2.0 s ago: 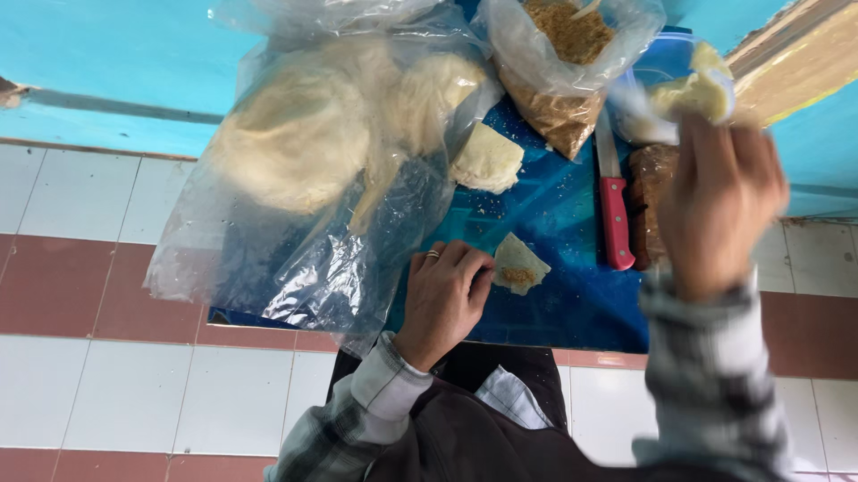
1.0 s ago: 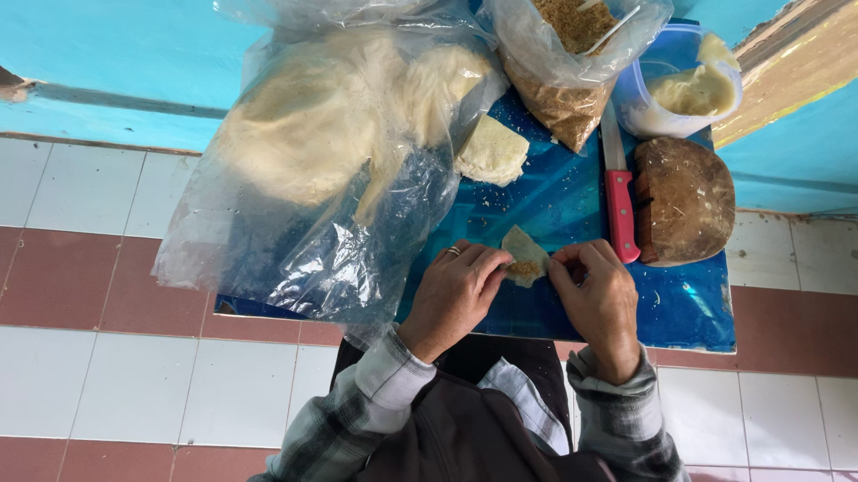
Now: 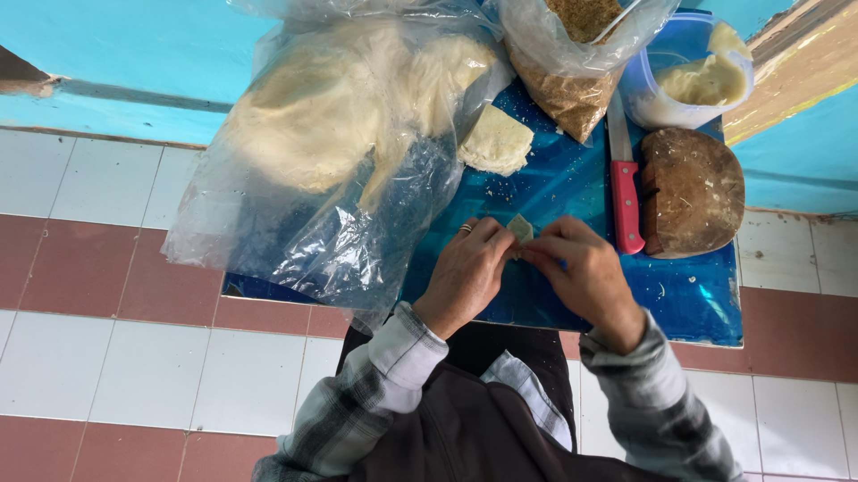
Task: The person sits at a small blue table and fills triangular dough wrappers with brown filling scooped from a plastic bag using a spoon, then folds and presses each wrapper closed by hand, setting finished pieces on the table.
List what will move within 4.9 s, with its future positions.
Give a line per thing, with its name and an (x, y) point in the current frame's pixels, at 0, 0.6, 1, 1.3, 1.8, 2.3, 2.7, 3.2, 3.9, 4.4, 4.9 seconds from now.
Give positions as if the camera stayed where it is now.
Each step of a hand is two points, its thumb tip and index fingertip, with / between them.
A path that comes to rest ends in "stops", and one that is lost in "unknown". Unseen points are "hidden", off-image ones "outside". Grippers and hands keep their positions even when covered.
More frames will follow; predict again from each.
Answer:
triangular dough wrapper: (519, 236) (519, 233) (519, 231) (516, 232) (520, 227) (516, 230) (525, 225) (529, 195) hidden hidden hidden
triangular dough wrapper: hidden hidden hidden hidden hidden hidden hidden hidden hidden (488, 136) (518, 103)
left hand: (508, 251)/(512, 242) (510, 242)/(507, 228) (512, 243)/(512, 241) (511, 231)/(507, 226) (509, 230)/(509, 230) (502, 229)/(509, 230) (502, 228)/(515, 221) (492, 214)/(503, 196) (463, 178)/(463, 154) (469, 190)/(478, 161) (486, 185)/(493, 154)
right hand: (528, 257)/(527, 241) (525, 255)/(527, 243) (523, 244)/(528, 233) (523, 244)/(528, 232) (526, 245)/(528, 236) (529, 237)/(529, 229) (541, 240)/(530, 218) (533, 205)/(534, 173) (501, 151)/(502, 126) (503, 145)/(505, 132) (543, 89)/(537, 94)

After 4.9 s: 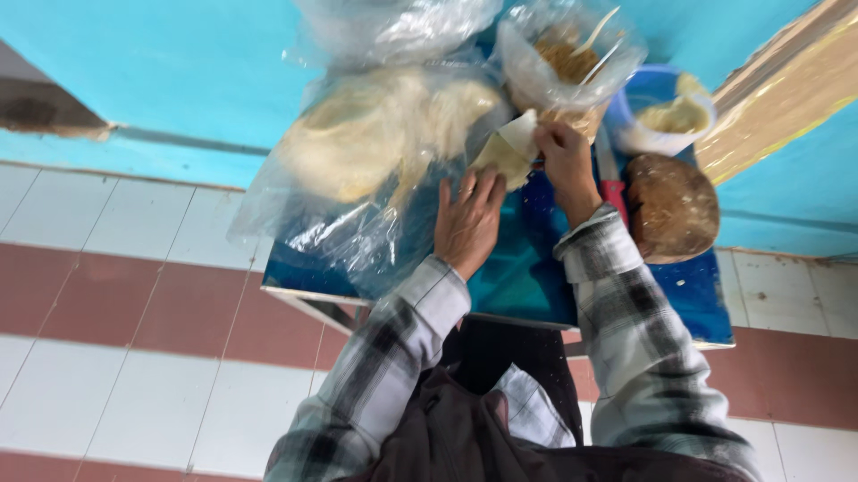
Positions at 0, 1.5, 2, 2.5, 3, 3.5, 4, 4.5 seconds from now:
triangular dough wrapper: (519, 137) (524, 252) stops
small white plastic spoon: (598, 66) (598, 66) (598, 66) (598, 66) (598, 66) (598, 66) (584, 86) (574, 82)
left hand: (493, 204)/(499, 177) (516, 293)/(515, 276) (513, 292)/(512, 269) (513, 290)/(510, 273) (504, 284)/(501, 272) stops
right hand: (540, 127)/(535, 131) (726, 151)/(699, 143) (538, 276)/(522, 235) (519, 277)/(525, 234) (520, 281)/(526, 245) (546, 290)/(551, 252) (599, 71)/(608, 67) (593, 75)/(583, 81)

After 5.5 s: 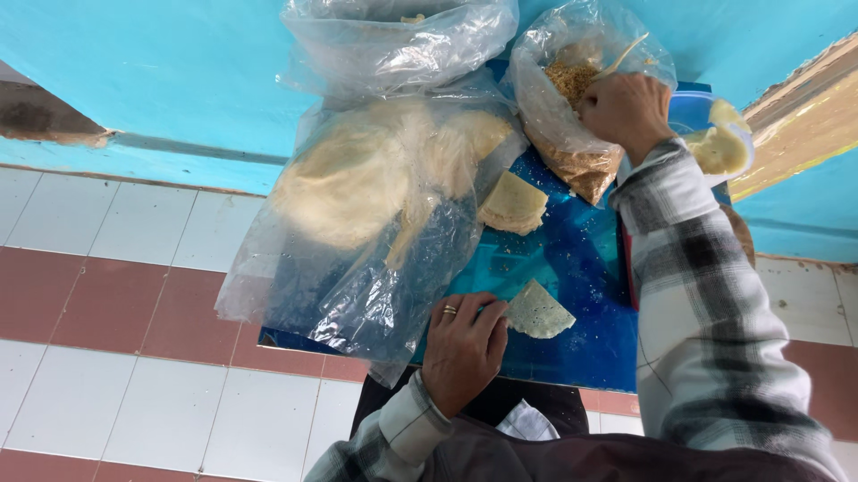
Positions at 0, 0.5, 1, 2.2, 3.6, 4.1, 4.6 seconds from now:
small white plastic spoon: (609, 96) (616, 92) (616, 91) (619, 93) (544, 314) (542, 326) (546, 318)
right hand: (596, 99)/(597, 100) (645, 88)/(644, 87) (648, 86)/(648, 86) (656, 84)/(654, 85) (575, 321)/(572, 313) (573, 339)/(569, 330) (583, 327)/(574, 314)

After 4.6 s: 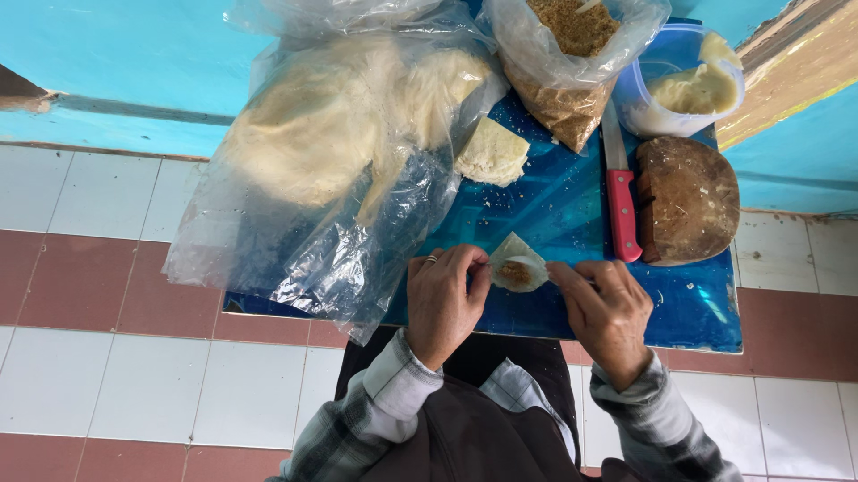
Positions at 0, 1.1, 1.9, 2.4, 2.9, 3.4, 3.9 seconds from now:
small white plastic spoon: (528, 273) (578, 45) stops
left hand: (489, 268)/(482, 264) (499, 284)/(496, 267) (502, 287)/(505, 272) (500, 264)/(500, 259) (503, 252)/(499, 246) (505, 256)/(500, 255) (507, 263)/(506, 255)
right hand: (565, 280)/(556, 267) (595, 34)/(604, 9) (529, 285)/(534, 263) (521, 271)/(521, 258) (517, 277)/(520, 262) (517, 261)/(522, 251) (515, 254)/(522, 244)

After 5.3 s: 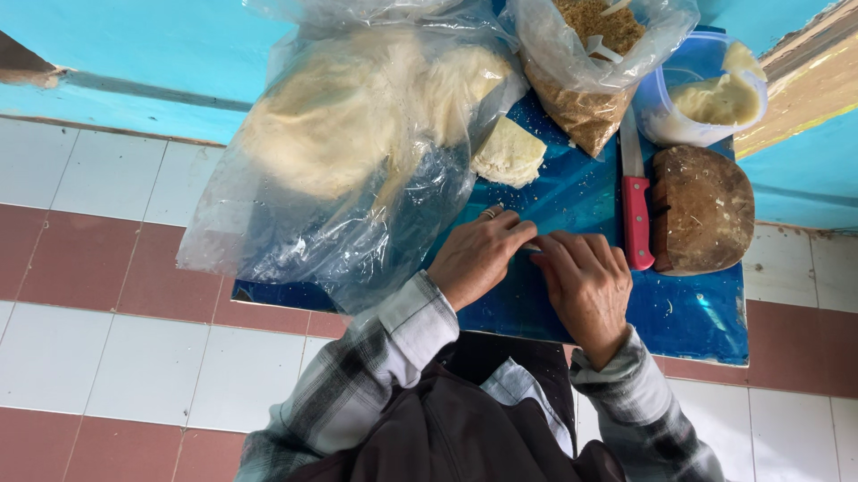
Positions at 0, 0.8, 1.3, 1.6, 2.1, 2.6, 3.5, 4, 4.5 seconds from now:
triangular dough wrapper: (532, 246) (539, 249) (529, 206) hidden hidden hidden hidden hidden hidden
triangular dough wrapper: hidden hidden hidden hidden hidden (506, 144) (509, 140) (579, 198) (529, 280)
left hand: (508, 245)/(525, 235) (520, 244)/(525, 238) (526, 216)/(516, 212) (524, 219)/(517, 205) (476, 190)/(478, 172) (474, 209)/(484, 166) (485, 200)/(499, 156) (472, 206)/(494, 159) (496, 313)/(502, 295)
right hand: (539, 256)/(542, 238) (536, 262)/(549, 235) (544, 210)/(544, 190) unknown

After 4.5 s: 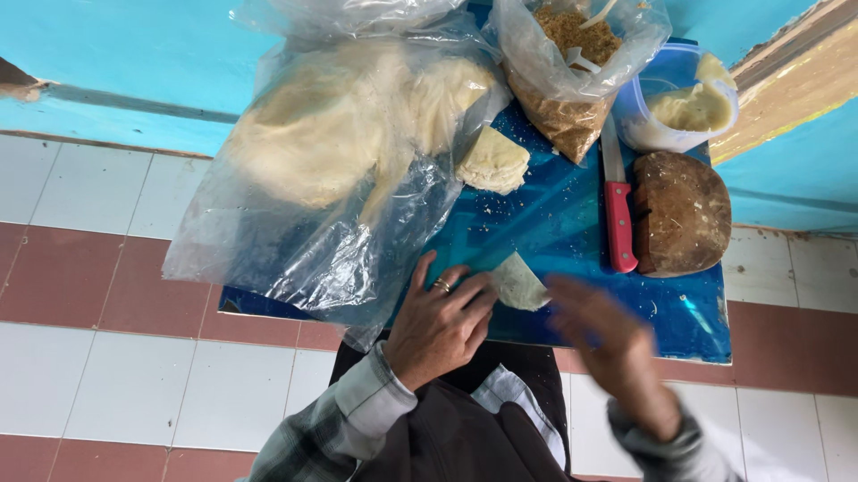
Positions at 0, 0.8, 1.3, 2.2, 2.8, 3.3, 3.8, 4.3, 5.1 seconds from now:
left hand: (486, 318)/(492, 300) (496, 324)/(498, 306) (488, 260)/(488, 263) (498, 332)/(508, 307) (499, 331)/(500, 302) stops
right hand: (554, 317)/(550, 292) (652, 145)/(678, 138) (721, 163)/(734, 138) (514, 302)/(512, 259) (503, 324)/(508, 274) (516, 299)/(519, 260) (532, 291)/(517, 274) (528, 297)/(523, 267) (535, 316)/(538, 264)

